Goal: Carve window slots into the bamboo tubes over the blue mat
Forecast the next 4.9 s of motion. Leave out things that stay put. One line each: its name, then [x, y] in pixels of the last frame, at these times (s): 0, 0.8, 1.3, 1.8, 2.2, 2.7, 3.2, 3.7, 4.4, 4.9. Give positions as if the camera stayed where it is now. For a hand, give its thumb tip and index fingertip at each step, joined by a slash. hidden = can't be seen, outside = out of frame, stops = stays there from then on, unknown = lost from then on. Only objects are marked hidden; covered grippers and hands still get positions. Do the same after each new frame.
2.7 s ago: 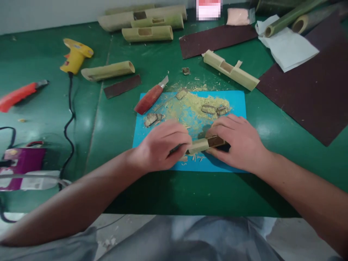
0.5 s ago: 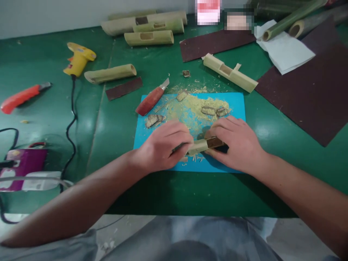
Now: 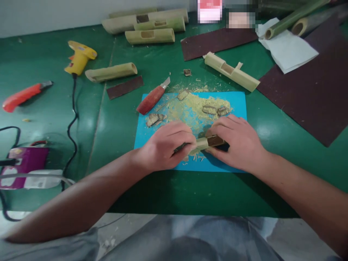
small folded piece of dark sandpaper: [180, 148] [183, 140] [185, 138] [191, 145] [192, 147] [192, 146] hidden hidden [186, 148] [188, 144]
left hand: [193, 141]/[194, 146] [190, 139]/[196, 140] [186, 137]/[193, 136] [189, 148]/[192, 147] [189, 149]/[194, 146] [191, 149]/[194, 147] [192, 151]/[196, 150] [191, 149]/[196, 152] [190, 147]/[192, 146] [186, 149]/[189, 145]

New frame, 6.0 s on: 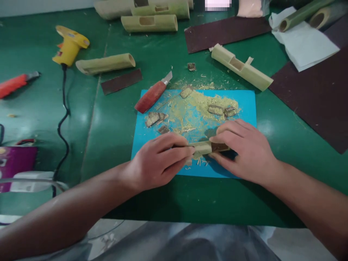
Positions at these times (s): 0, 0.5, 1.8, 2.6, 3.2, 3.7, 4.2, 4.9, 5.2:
small folded piece of dark sandpaper: [182, 146] hidden hidden hidden hidden hidden hidden [188, 140] [180, 152]
left hand: [187, 152]/[192, 152] [187, 154]/[188, 159] [186, 153]/[188, 159] [187, 156]/[189, 162] [190, 156]/[191, 161] [190, 154]/[192, 160] [195, 155]/[193, 163] [192, 148]/[197, 149] [193, 147]/[200, 147]

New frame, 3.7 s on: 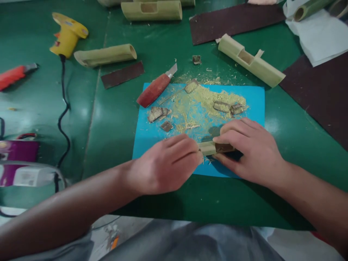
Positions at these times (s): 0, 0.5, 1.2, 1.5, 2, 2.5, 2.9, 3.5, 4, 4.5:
small folded piece of dark sandpaper: hidden hidden [192, 138] [184, 151] [184, 150] [184, 147] [185, 144] [185, 140] [188, 142] [190, 133]
left hand: [194, 153]/[195, 159] [199, 154]/[196, 162] [196, 147]/[202, 148] [197, 146]/[204, 146] [199, 147]/[204, 149] [201, 153]/[202, 159] [202, 158]/[204, 164] [192, 138]/[195, 138] [195, 144]/[199, 142] [203, 129]/[211, 133]

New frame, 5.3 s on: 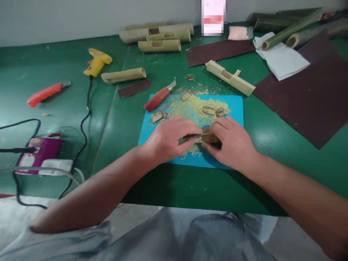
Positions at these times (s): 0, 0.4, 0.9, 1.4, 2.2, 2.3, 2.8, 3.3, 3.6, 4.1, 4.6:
small folded piece of dark sandpaper: [189, 136] [187, 134] [185, 131] outside hidden hidden hidden hidden [191, 140] [193, 144] [186, 145]
left hand: [199, 138]/[202, 138] [199, 137]/[202, 139] [199, 128]/[202, 132] outside/[209, 39] [192, 142]/[194, 142] [191, 142]/[194, 142] [191, 142]/[196, 142] [194, 145]/[198, 143] [192, 141]/[196, 142] [191, 147]/[196, 149] [193, 147]/[193, 142]
right hand: [205, 140]/[208, 137] [204, 141]/[207, 137] [204, 142]/[208, 137] [205, 142]/[208, 136] [202, 145]/[206, 140] [202, 145]/[206, 140] [201, 144]/[205, 140] [201, 144]/[205, 141] [201, 144]/[204, 138] [196, 146]/[198, 141] [195, 150]/[194, 142]

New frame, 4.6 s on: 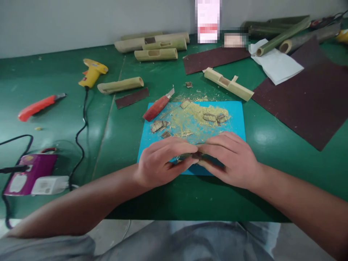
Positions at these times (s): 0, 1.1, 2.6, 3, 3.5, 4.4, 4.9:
left hand: [196, 157]/[197, 153] [203, 160]/[202, 153] [197, 160]/[201, 153] [198, 167]/[200, 160] [193, 166]/[198, 164] [189, 156]/[194, 154] [189, 155]/[194, 154]
right hand: [199, 160]/[197, 152] [203, 154]/[208, 165] [199, 156]/[202, 160] [199, 156]/[202, 164] [201, 153]/[204, 164] [208, 151]/[204, 148] [201, 153]/[203, 148]

